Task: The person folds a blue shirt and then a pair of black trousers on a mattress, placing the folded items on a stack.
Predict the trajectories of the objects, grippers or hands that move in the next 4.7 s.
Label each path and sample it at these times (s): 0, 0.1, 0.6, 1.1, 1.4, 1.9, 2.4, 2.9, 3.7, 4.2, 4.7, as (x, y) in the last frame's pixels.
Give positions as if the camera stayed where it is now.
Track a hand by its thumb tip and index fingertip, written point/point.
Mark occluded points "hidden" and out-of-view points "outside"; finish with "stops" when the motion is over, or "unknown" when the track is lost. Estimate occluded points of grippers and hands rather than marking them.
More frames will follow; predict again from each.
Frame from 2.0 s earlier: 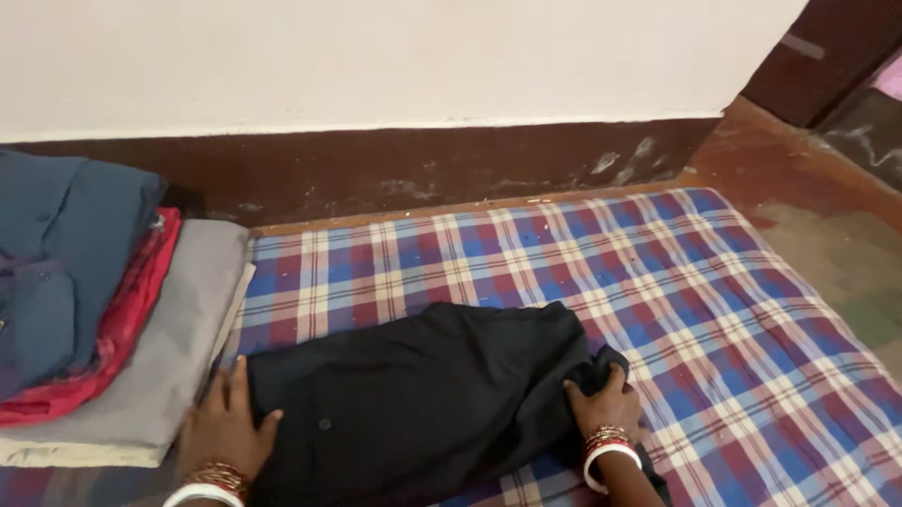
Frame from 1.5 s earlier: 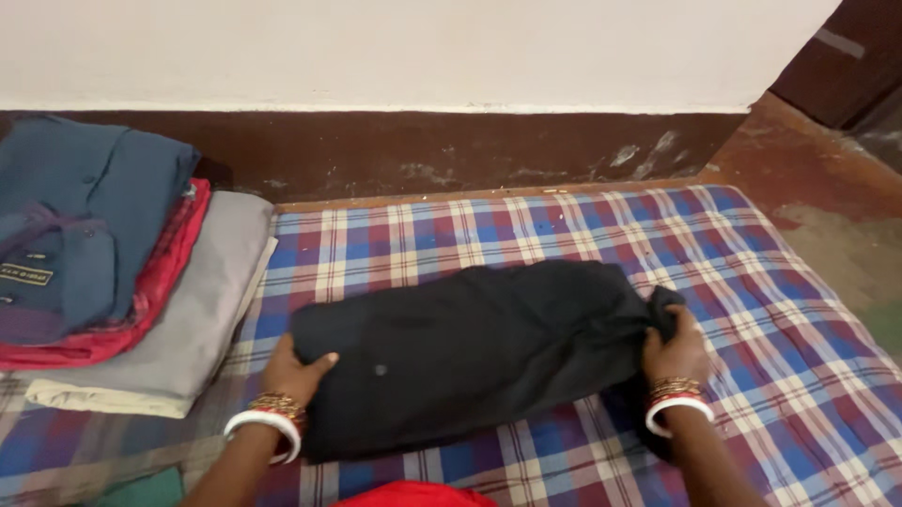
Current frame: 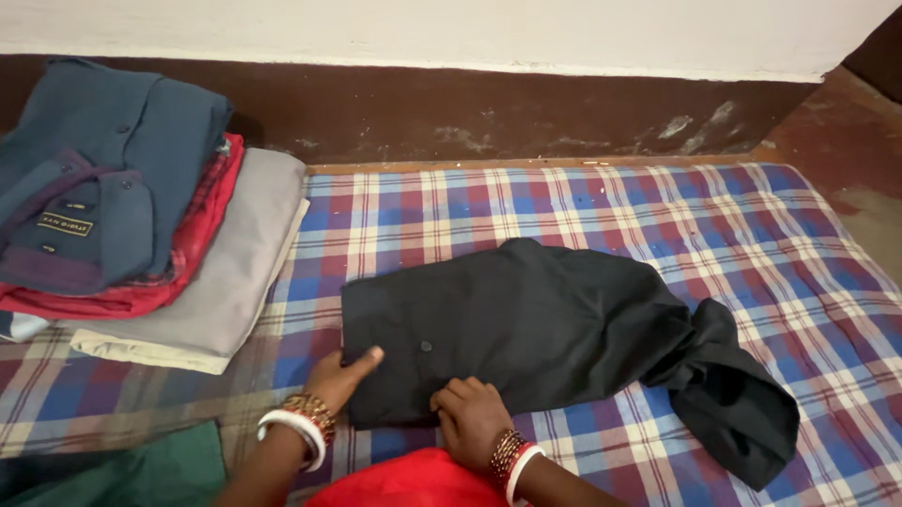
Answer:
black trousers: (543, 335) (544, 337) (526, 352) (513, 345) (510, 341) (529, 345) (522, 341) (526, 341) (524, 341) (522, 344) (518, 348)
left hand: (374, 351)/(369, 363) (385, 360)/(381, 360) (330, 365)/(304, 309) (405, 379)/(384, 331) (405, 370)/(387, 324) (383, 376)/(369, 328) (381, 364)/(370, 311) (362, 396)/(344, 343) (352, 385)/(332, 334) (326, 354)/(272, 338) (321, 347)/(323, 336)
right hand: (443, 415)/(437, 411) (443, 415)/(436, 411) (377, 427)/(366, 395) (568, 359)/(585, 328) (501, 329)/(517, 296) (485, 327)/(491, 293) (391, 336)/(396, 294) (368, 312)/(379, 274) (370, 376)/(384, 324) (524, 337)/(548, 300) (390, 377)/(403, 338)

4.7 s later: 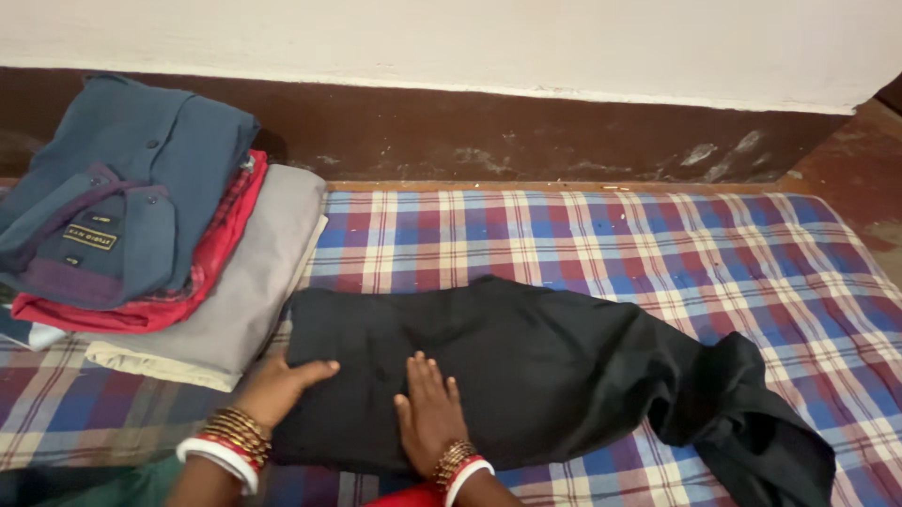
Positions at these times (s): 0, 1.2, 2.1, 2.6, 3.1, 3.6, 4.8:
black trousers: (528, 375) (577, 378) (511, 383) (506, 389) (509, 384) (517, 385) (500, 383)
left hand: (331, 365)/(332, 353) (447, 387)/(422, 370) (444, 387)/(435, 336) (444, 388)/(428, 344) (436, 399)/(425, 351) (407, 434)/(401, 377) (488, 473)/(495, 409)
right hand: (398, 398)/(412, 359) (545, 368)/(548, 356) (490, 415)/(505, 372) (575, 468)/(570, 441) (540, 385)/(540, 386) (497, 307)/(502, 300) (714, 385)/(687, 422)

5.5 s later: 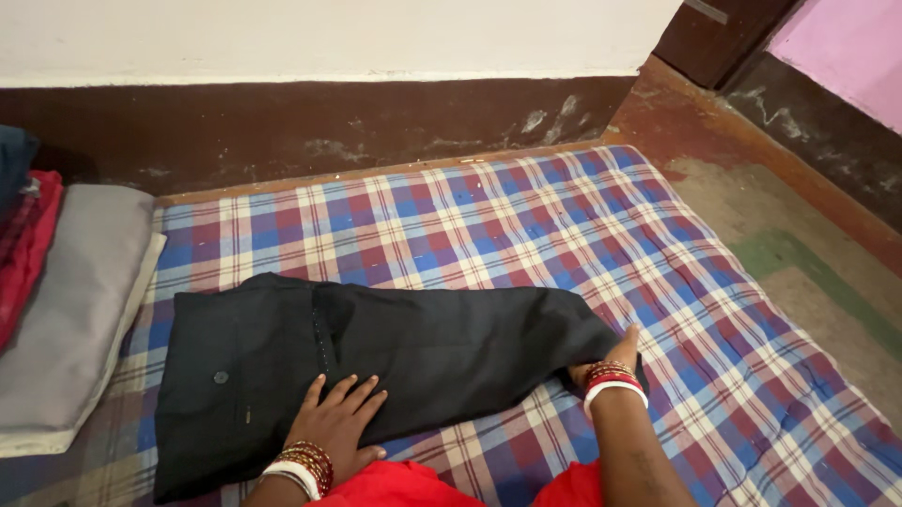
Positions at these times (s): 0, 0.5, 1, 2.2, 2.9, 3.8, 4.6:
black trousers: (395, 363) (410, 359) (408, 361) (405, 370) (410, 364) (406, 361) (416, 359)
left hand: (383, 456)/(381, 393) (380, 452)/(380, 390) (377, 448)/(379, 388) (290, 413)/(275, 368) (308, 415)/(295, 369) (308, 426)/(295, 375) (287, 406)/(274, 358)
right hand: (635, 327)/(596, 327) (653, 318)/(642, 304) (603, 332)/(622, 331) (326, 408)/(323, 367) (345, 352)/(350, 314) (382, 445)/(381, 433) (390, 389)/(393, 392)

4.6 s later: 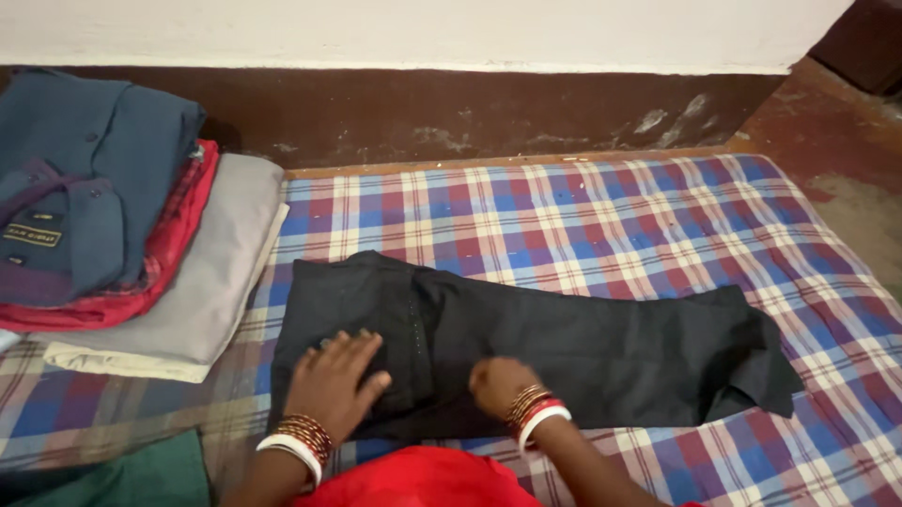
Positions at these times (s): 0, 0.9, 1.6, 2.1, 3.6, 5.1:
black trousers: (505, 355) (502, 363) (543, 360) (544, 359) (445, 361) (446, 358)
left hand: (386, 378)/(377, 333) (381, 310)/(351, 280) (473, 433)/(469, 370) (456, 438)/(427, 350) (434, 391)/(422, 348) (427, 390)/(422, 348)
right hand: (475, 380)/(476, 383) (393, 353)/(398, 336) (540, 363)/(553, 333) (491, 364)/(504, 324) (629, 350)/(653, 347) (588, 330)/(611, 309)

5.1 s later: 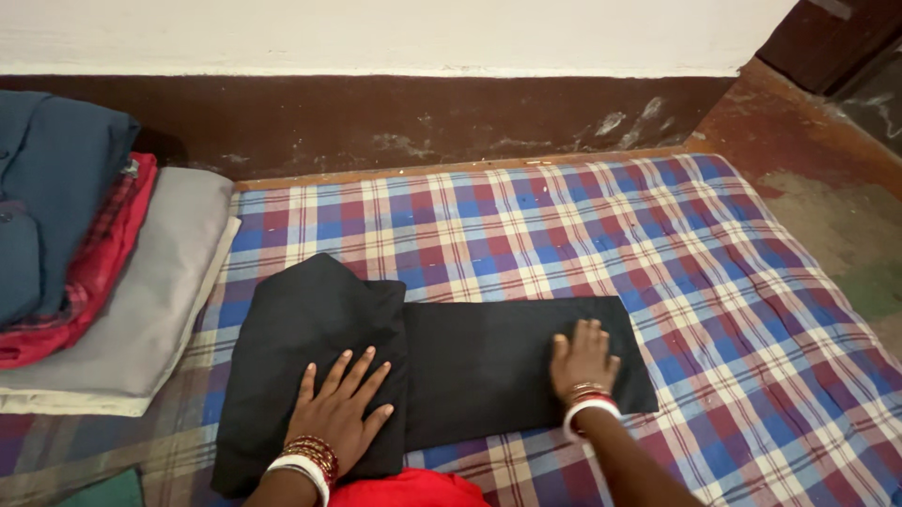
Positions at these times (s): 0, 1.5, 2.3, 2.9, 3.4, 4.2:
black trousers: (411, 372) (420, 371) (418, 365) (388, 368) stops
left hand: (389, 410)/(384, 364) (264, 384)/(246, 381) (424, 431)/(406, 364) (424, 435)/(406, 367) (418, 437)/(405, 366) (404, 423)/(387, 363)
right hand: (557, 336)/(579, 314) (373, 422)/(382, 368) (608, 345)/(639, 331) (535, 331)/(542, 312) (443, 400)/(462, 352) (464, 384)/(473, 349)

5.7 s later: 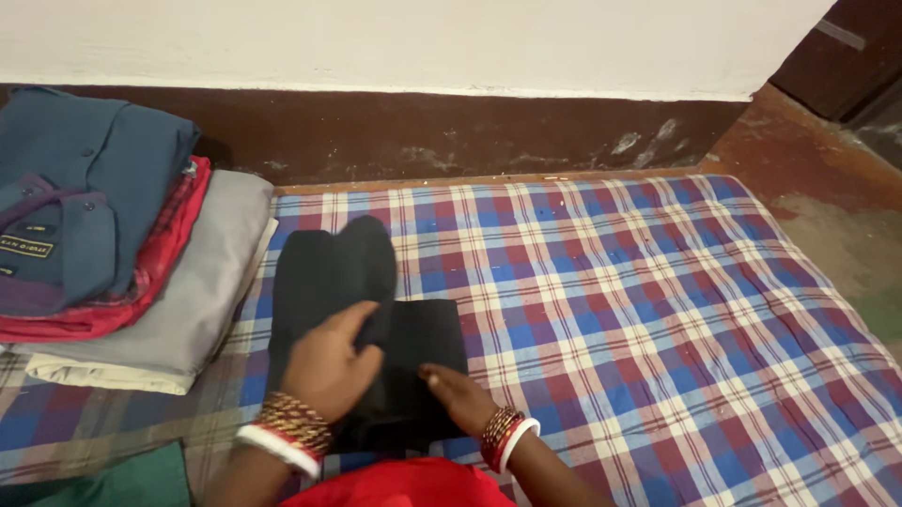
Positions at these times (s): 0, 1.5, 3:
black trousers: (366, 341) (330, 357) (93, 198)
left hand: (370, 351)/(368, 304) (239, 409)/(223, 366) (126, 212)/(56, 158)
right hand: (431, 381)/(422, 365) (392, 352)/(388, 347) (115, 163)/(149, 110)

